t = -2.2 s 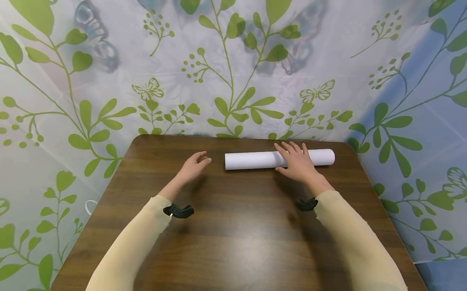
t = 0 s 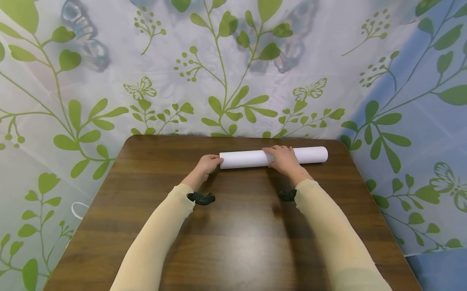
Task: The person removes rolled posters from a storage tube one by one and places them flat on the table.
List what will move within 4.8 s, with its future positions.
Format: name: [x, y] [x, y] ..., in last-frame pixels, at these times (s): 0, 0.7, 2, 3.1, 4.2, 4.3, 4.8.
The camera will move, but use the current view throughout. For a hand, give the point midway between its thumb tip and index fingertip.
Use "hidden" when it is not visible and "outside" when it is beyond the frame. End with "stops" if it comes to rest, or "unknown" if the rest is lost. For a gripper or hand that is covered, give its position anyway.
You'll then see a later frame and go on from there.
left hand: [225, 159] [225, 158] [225, 158] [223, 161] [218, 163] [217, 163] [214, 158]

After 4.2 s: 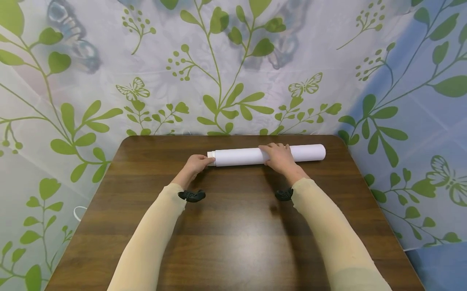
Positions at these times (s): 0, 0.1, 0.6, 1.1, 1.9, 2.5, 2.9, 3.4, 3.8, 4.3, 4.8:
left hand: [215, 163] [214, 163] [211, 157] [211, 156] [214, 157] [213, 158] [210, 158] [207, 158] stops
right hand: [265, 154] [265, 155] [253, 154] [219, 156] stops

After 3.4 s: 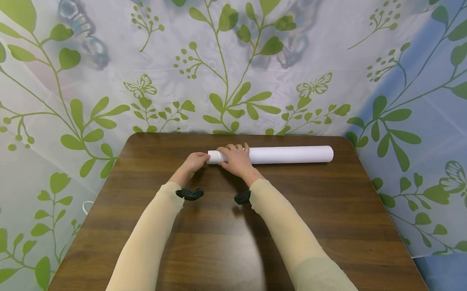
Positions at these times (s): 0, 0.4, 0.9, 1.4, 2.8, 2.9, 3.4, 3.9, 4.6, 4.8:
left hand: [212, 157] [213, 158] [213, 157] [211, 157] [205, 157] [205, 157] [202, 157] stops

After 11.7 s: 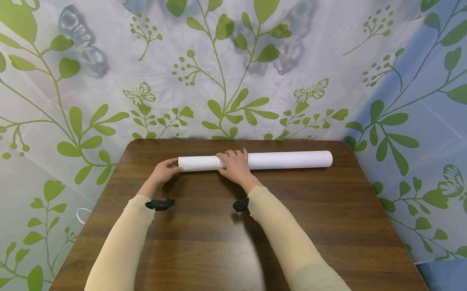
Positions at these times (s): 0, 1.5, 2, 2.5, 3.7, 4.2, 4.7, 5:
left hand: [183, 164] [177, 164] [176, 164] [174, 164] [172, 165] [170, 166] stops

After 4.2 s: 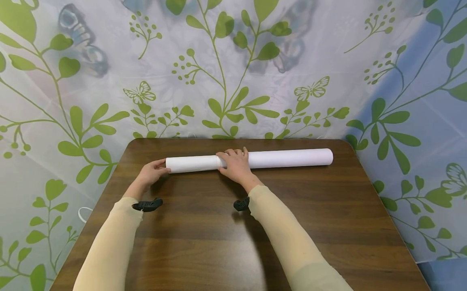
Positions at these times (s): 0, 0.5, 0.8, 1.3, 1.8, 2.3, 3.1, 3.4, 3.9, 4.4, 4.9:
rolled white poster: [193, 164] [193, 164] [192, 164] [191, 164] [190, 164] [189, 164] [187, 165] [186, 165] [185, 166] [183, 166] [181, 168]
left hand: [171, 165] [169, 164] [168, 165] [166, 165] [164, 165] [162, 165] [157, 165] [155, 166] [153, 167] [150, 168] [145, 169]

